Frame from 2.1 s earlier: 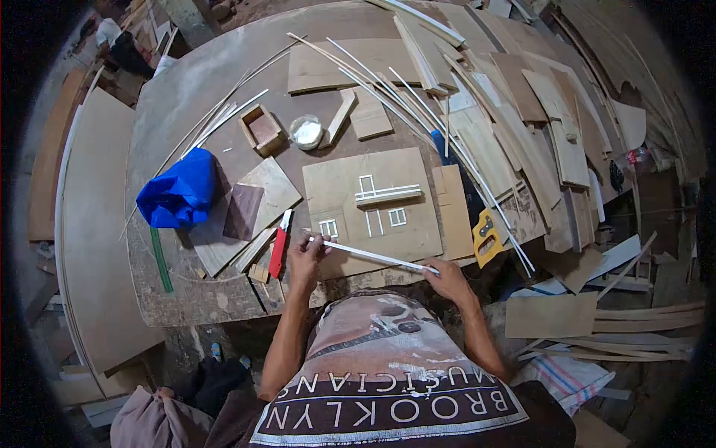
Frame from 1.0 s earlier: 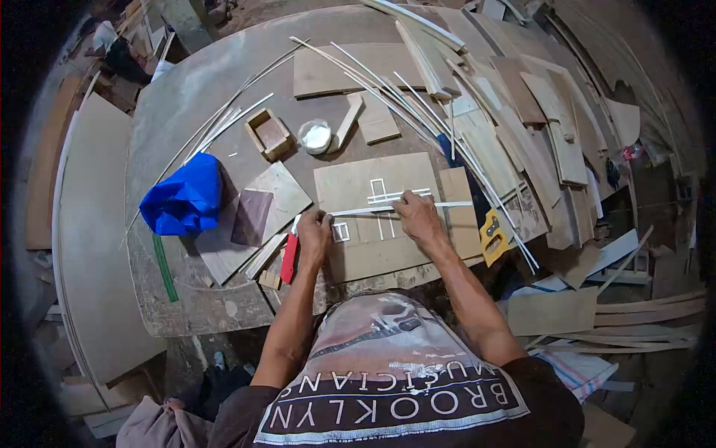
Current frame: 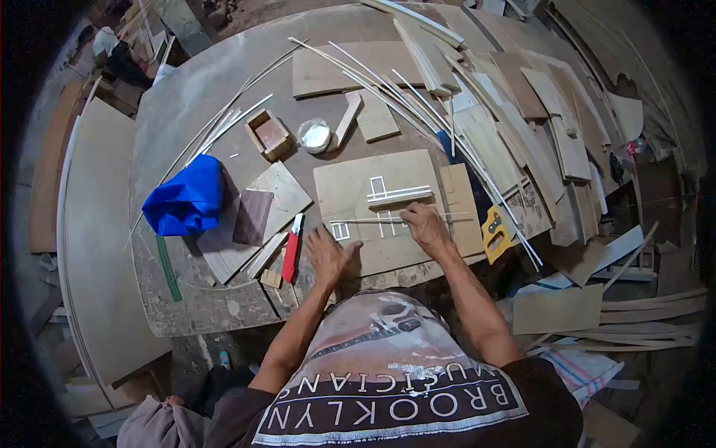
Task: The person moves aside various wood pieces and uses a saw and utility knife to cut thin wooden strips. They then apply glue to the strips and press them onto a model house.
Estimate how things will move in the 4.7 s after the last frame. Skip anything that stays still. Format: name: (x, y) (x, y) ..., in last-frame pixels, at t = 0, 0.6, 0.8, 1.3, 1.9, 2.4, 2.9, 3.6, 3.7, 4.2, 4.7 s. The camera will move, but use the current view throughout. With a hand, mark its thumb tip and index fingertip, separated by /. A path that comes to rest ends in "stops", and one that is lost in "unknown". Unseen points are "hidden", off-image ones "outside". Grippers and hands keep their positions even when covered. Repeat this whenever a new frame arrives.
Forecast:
thin pale wooden strip: (401, 221) (424, 199) (459, 191) stops
left hand: (359, 245)/(321, 225) (342, 237)/(320, 224) (333, 206)/(323, 200) (367, 181)/(357, 176) (372, 173)/(362, 171) (403, 154)/(392, 150) (399, 161)/(388, 157) (396, 162)/(387, 158) (384, 163)/(375, 158) (395, 172)/(379, 169) (483, 237)/(479, 225)
right hand: (411, 220)/(404, 217) (439, 207)/(435, 199) (466, 196)/(465, 189) (479, 152)/(479, 154) (532, 142)/(536, 128) (515, 151)/(517, 146) (508, 164)/(520, 146) (497, 176)/(514, 152) (493, 195)/(503, 180) (493, 212)/(501, 202) (501, 218)/(509, 207)

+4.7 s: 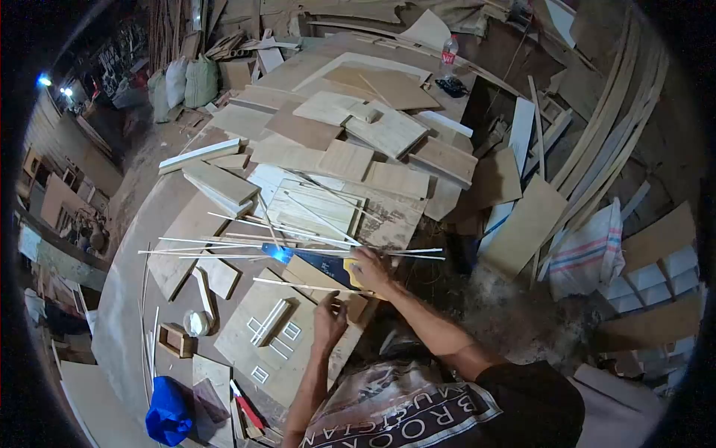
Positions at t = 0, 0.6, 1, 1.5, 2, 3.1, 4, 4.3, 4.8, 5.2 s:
large rectangular plywood sheet: (398, 90) (398, 90) (398, 90) (401, 85) (427, 113) (391, 141) (414, 115) stops
narrow brown plywood board: (349, 77) (349, 77) (349, 77) (349, 77) (349, 77) (369, 84) (377, 81) (358, 103) (352, 90) (324, 89)
left hand: (345, 302)/(337, 294) (360, 284)/(350, 288) (347, 293)/(323, 302) (341, 285)/(319, 297) (380, 192)/(376, 194) (376, 189)/(360, 199) (382, 163)/(367, 163) (401, 112)/(390, 90) (379, 97)/(372, 89) (359, 96)/(354, 100)
right hand: (352, 268)/(352, 252) (438, 145)/(437, 145) (424, 114)/(424, 125) (416, 105)/(414, 107) (465, 150)/(462, 148) (400, 98)/(399, 90) (412, 72)/(411, 76) (400, 86)/(394, 91) (410, 92)/(408, 96) (410, 88)/(407, 89)

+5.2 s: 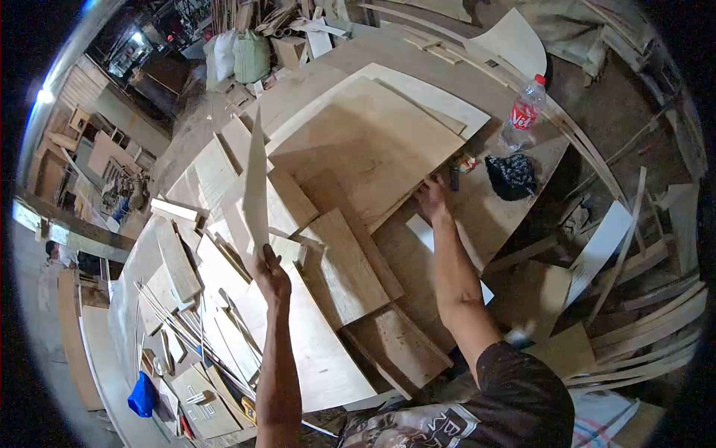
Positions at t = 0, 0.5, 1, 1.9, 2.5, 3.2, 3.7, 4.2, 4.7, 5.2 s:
large rectangular plywood sheet: (307, 345) (307, 345) (307, 345) (294, 349) (300, 351) (289, 362) (282, 393) (257, 444) (239, 385) (211, 429)
narrow brown plywood board: (256, 188) (247, 195) (258, 194) (392, 248) stops
left hand: (264, 247)/(268, 242) (263, 250)/(261, 245) (272, 252)/(262, 238) (290, 365)/(268, 363) (279, 366)/(279, 357) (272, 377)/(270, 364) (272, 399)/(253, 377) (241, 415)/(232, 398) (216, 405)/(207, 392) outside
right hand: (426, 173)/(426, 169) (429, 168)/(428, 164) (402, 199)/(403, 190) (313, 267)/(316, 242) (297, 255)/(304, 227) (338, 322)/(350, 305) (343, 347)/(363, 322) outside/(315, 426) (378, 361)/(387, 357) (288, 425)/(297, 424)

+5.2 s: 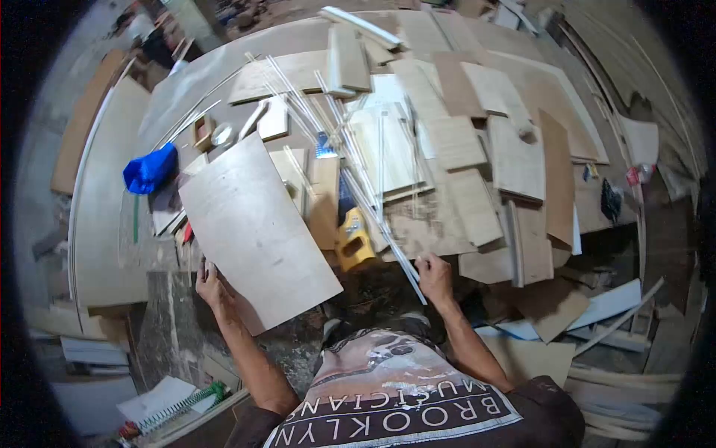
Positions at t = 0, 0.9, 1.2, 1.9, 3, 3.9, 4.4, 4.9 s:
hand saw with yellow handle: (346, 204) (346, 204) (347, 203) (365, 217) (334, 209) (393, 188) stops
large rectangular plywood sheet: (257, 233) (184, 290) (180, 296) (152, 270) (161, 270) (156, 250) (153, 242) (146, 243)
small tan rectangular plywood piece: (323, 202) (323, 202) (323, 202) (323, 202) (323, 202) (324, 200) (357, 204) (329, 198)
model house panel with white windows: (288, 179) (288, 179) (288, 179) (288, 179) (288, 179) (288, 179) (288, 179) (239, 200)
left hand: (211, 263)/(204, 252) (161, 318)/(163, 313) (168, 334)/(170, 328) (133, 291)/(138, 292) (137, 283)/(141, 283) (136, 269)/(137, 267) (137, 255)/(136, 256) (197, 242)/(195, 236)
right hand: (420, 257)/(425, 263) (299, 263)/(300, 252) (363, 246)/(373, 238) (361, 272)/(371, 269) (316, 250)/(326, 244) (319, 228)/(344, 227) (358, 233)/(370, 229) (299, 218)/(305, 212)

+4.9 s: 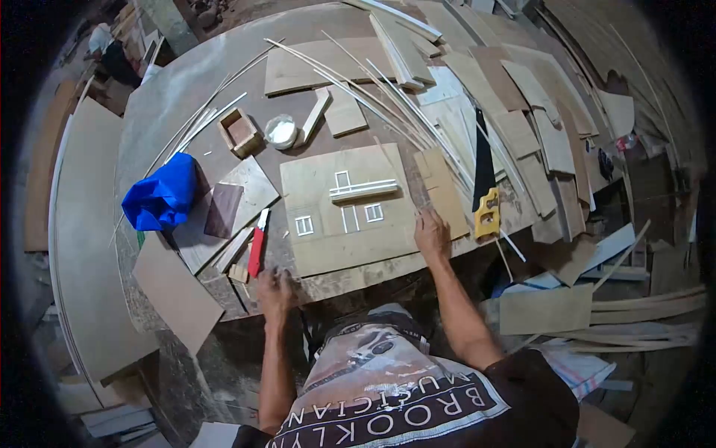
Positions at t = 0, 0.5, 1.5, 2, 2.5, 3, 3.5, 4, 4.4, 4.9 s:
thin pale wooden strip: (403, 183) (392, 178) (410, 161) stops
angled wooden roof piece: (313, 115) (313, 115) (313, 115) (313, 115) (318, 106) (327, 153) (330, 173) stops
left hand: (285, 274)/(275, 267) (307, 269)/(294, 259) (325, 267)/(299, 253) (313, 258)/(294, 247) (317, 125)/(314, 121) (315, 175)/(313, 170) (318, 190)/(317, 181) (320, 190)/(317, 178) stops
right hand: (419, 217)/(423, 210) (417, 209)/(415, 203) (436, 209)/(453, 187) (421, 175)/(423, 165) (413, 166)/(410, 159) (406, 175)/(406, 170) (351, 151)/(345, 142) (359, 150)/(344, 145) (354, 152)/(346, 146) (349, 151)/(343, 142)

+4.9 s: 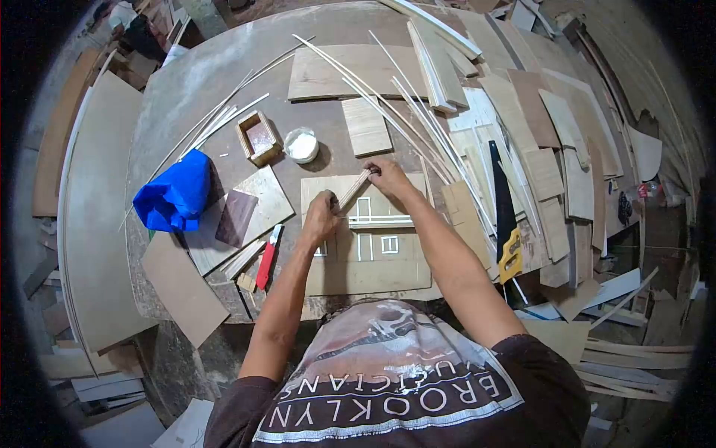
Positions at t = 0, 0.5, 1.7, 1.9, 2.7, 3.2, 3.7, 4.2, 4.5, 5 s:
angled wooden roof piece: (352, 189) (354, 189) (352, 196) (351, 195) (350, 195) (316, 210) (296, 228) (302, 229) (305, 227) (285, 206)
left hand: (340, 213)/(333, 204) (340, 211)/(334, 203) (330, 217)/(331, 215) (331, 218)/(332, 216) (331, 235)/(326, 224) (276, 220)/(278, 209) (262, 229)/(265, 223) (283, 236)/(288, 223) (285, 239)/(292, 225) (273, 217)/(266, 198)
right hand: (370, 176)/(366, 165) (371, 167)/(366, 161) (374, 163)/(370, 158) (372, 164)/(370, 158) (371, 166)/(371, 159) (350, 207)/(347, 196) (332, 230)/(332, 225) (340, 222)/(336, 224) (334, 217)/(334, 215) (437, 240)/(440, 233)

